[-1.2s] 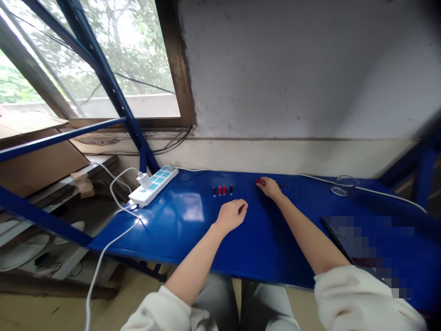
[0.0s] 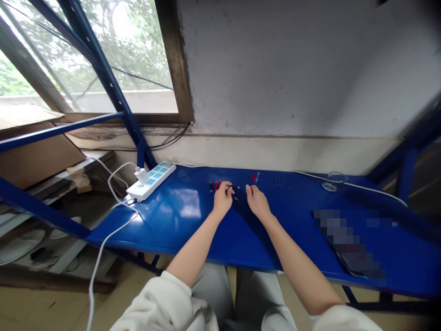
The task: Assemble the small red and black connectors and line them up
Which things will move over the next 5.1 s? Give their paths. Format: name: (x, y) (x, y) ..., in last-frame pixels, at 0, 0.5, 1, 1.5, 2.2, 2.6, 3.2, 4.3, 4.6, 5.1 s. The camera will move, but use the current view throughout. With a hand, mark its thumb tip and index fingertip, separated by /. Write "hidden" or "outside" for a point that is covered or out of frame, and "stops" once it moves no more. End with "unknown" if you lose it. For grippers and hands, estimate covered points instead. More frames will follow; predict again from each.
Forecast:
black connector: (231, 187) (236, 187) (237, 188) (235, 189) (239, 188) (239, 190) (247, 188) (253, 181) stops
clear connector cap: (238, 188) (243, 189) (244, 189) (241, 190) (245, 188) (237, 184) (249, 185) (257, 179) stops
left hand: (231, 189)/(232, 185) (235, 188)/(234, 186) (233, 187)/(234, 190) (228, 184)/(231, 198) (234, 187)/(234, 191) (235, 188)/(235, 190) (237, 192)/(237, 192) (238, 199)/(240, 196) (229, 195)/(222, 180) (225, 189)/(228, 186)
right hand: (247, 187)/(246, 194) (248, 185)/(248, 195) (247, 186)/(247, 193) (245, 188)/(244, 193) (250, 183)/(250, 195) (244, 187)/(240, 187) (246, 190)/(248, 192) (254, 184)/(257, 187) (256, 187)/(260, 187) (244, 190)/(244, 193)

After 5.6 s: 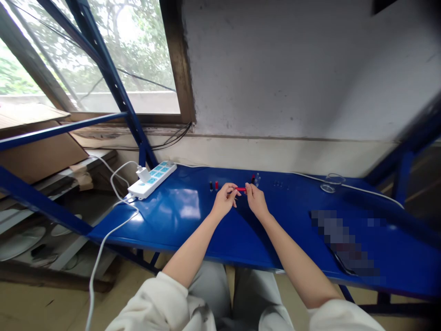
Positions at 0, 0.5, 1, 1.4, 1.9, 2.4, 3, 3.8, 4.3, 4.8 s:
red connector: (216, 185) (216, 185) (216, 185) (216, 185) (216, 185) (216, 185) (216, 185) (231, 188) (236, 188) (227, 184)
red connector: (240, 189) (237, 188) (233, 188) (234, 194) (244, 193) (253, 184) stops
clear connector cap: (246, 189) (244, 188) (242, 183) (235, 187) (247, 185) (257, 184) stops
left hand: (237, 190)/(236, 188) (231, 185)/(233, 191) (228, 184)/(229, 189) (233, 187)/(234, 191) (235, 191)/(236, 192) (240, 196)/(240, 200) (239, 196)/(240, 199) (228, 188)/(230, 185) (233, 186)/(233, 187) (223, 181)/(224, 186)
right hand: (247, 185)/(244, 193) (244, 188)/(243, 190) (248, 185)/(248, 186) (236, 195)/(236, 195) (243, 195)/(243, 196) (253, 187)/(254, 191) (255, 188)/(259, 191) (244, 187)/(244, 196) (244, 187)/(242, 193) (244, 190)/(243, 189)

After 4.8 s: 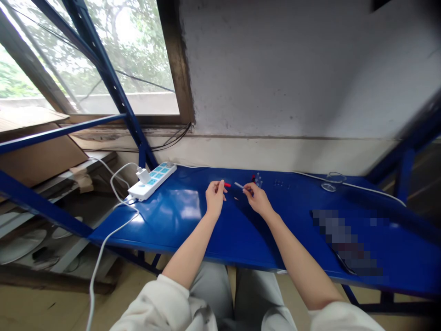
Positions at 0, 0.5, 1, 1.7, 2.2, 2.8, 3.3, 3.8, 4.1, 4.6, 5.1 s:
black connector: (211, 186) (211, 186) (211, 186) (211, 186) (211, 186) (220, 186) (229, 186) (235, 188) (236, 190) (235, 192) (232, 190)
red connector: (227, 185) (235, 190) (239, 194) (254, 187) stops
clear connector cap: (238, 185) (238, 186) (247, 186) (258, 186) stops
left hand: (223, 182)/(224, 186) (236, 188)/(235, 190) (235, 191)/(236, 191) (235, 195)/(238, 198) (235, 194)/(238, 194) (215, 185)/(211, 178) (230, 186)/(229, 185) (236, 189)/(235, 188) (235, 189)/(235, 190) (231, 187)/(231, 198) (230, 186)/(230, 197)
right hand: (244, 190)/(243, 189) (236, 195)/(237, 195) (239, 196)/(241, 198) (254, 191)/(256, 194) (255, 191)/(256, 194) (257, 194)/(262, 196) (242, 187)/(242, 198) (245, 186)/(245, 197) (245, 187)/(245, 198) (242, 190)/(244, 200) (242, 191)/(241, 195)

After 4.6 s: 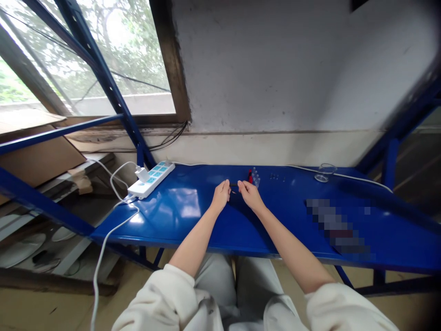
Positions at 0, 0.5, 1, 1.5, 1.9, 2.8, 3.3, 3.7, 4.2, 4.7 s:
black connector: (232, 186) (229, 184) (229, 185) (231, 184) (249, 186) (249, 186) (223, 176) (224, 180) (224, 182) (225, 177)
clear connector cap: (238, 186) (236, 184) (238, 185) (256, 189) (257, 187) (257, 186) (250, 178) (234, 179) (233, 181) (232, 182)
left hand: (229, 180)/(229, 192) (227, 180)/(228, 191) (229, 180)/(230, 186) (238, 184)/(236, 184) (254, 187)/(249, 191) (249, 190)/(253, 184) (223, 178)/(223, 176) (222, 180)/(221, 180) (223, 181)/(222, 180) (224, 182)/(224, 176)
right hand: (239, 183)/(241, 192) (239, 184)/(239, 188) (239, 186)/(237, 185) (255, 194)/(255, 193) (257, 191)/(259, 192) (257, 191)/(258, 192) (250, 182)/(249, 182) (237, 185)/(239, 187) stops

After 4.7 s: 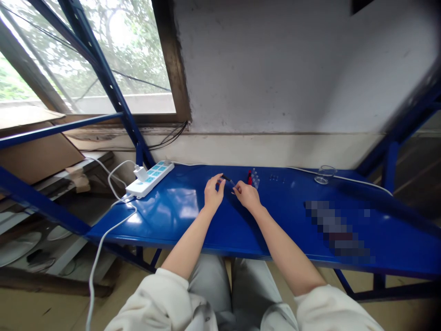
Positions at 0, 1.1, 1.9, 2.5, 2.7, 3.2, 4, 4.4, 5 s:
black connector: (225, 177) (227, 185) (212, 181) stops
red connector: (250, 183) (250, 183) (250, 183) (250, 183) (250, 183) (250, 183) (249, 182) (243, 187) (237, 186)
left hand: (224, 182)/(224, 176) (228, 183)/(228, 182) (215, 183)/(213, 185) (215, 187)/(213, 188) (216, 186)/(212, 185) (250, 196)/(253, 187) (248, 186)/(251, 183) (240, 187)/(242, 185) (233, 188)/(234, 186)
right hand: (235, 189)/(236, 190) (232, 189)/(233, 190) (233, 189)/(231, 187) (236, 185)/(234, 184) (242, 179)/(240, 178) (268, 184)/(269, 182) (257, 189)/(260, 187) (257, 188)/(259, 188) (253, 190)/(255, 191)

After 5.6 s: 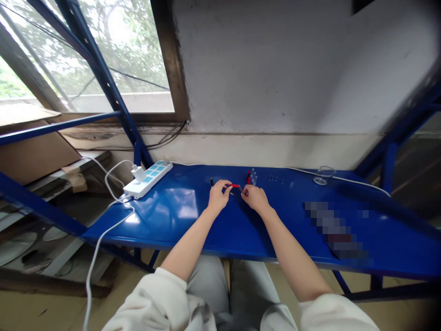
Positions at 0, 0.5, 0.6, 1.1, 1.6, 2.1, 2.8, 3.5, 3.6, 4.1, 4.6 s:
red connector: (235, 186) (237, 190) (237, 190) (237, 191) (232, 186) (219, 183) stops
red connector: (248, 180) (248, 180) (248, 180) (248, 180) (248, 180) (248, 180) (248, 180) (248, 179) (248, 179) (241, 184) (239, 185)
left hand: (230, 187)/(232, 185) (234, 191)/(236, 189) (235, 191)/(236, 189) (236, 192)/(237, 190) (205, 175)/(207, 174) (200, 179)/(201, 179) (201, 176)/(202, 176) (246, 187)/(250, 178) (246, 184)/(249, 180) (239, 186)/(239, 185) (237, 187)/(236, 186)
right hand: (244, 194)/(245, 195) (242, 192)/(242, 193) (242, 192)/(242, 193) (239, 193)/(240, 193) (230, 190)/(231, 192) (219, 188)/(219, 187) (223, 186)/(224, 184) (256, 187)/(254, 185) (255, 188)/(254, 185) (253, 190)/(252, 186) (248, 189)/(249, 186)

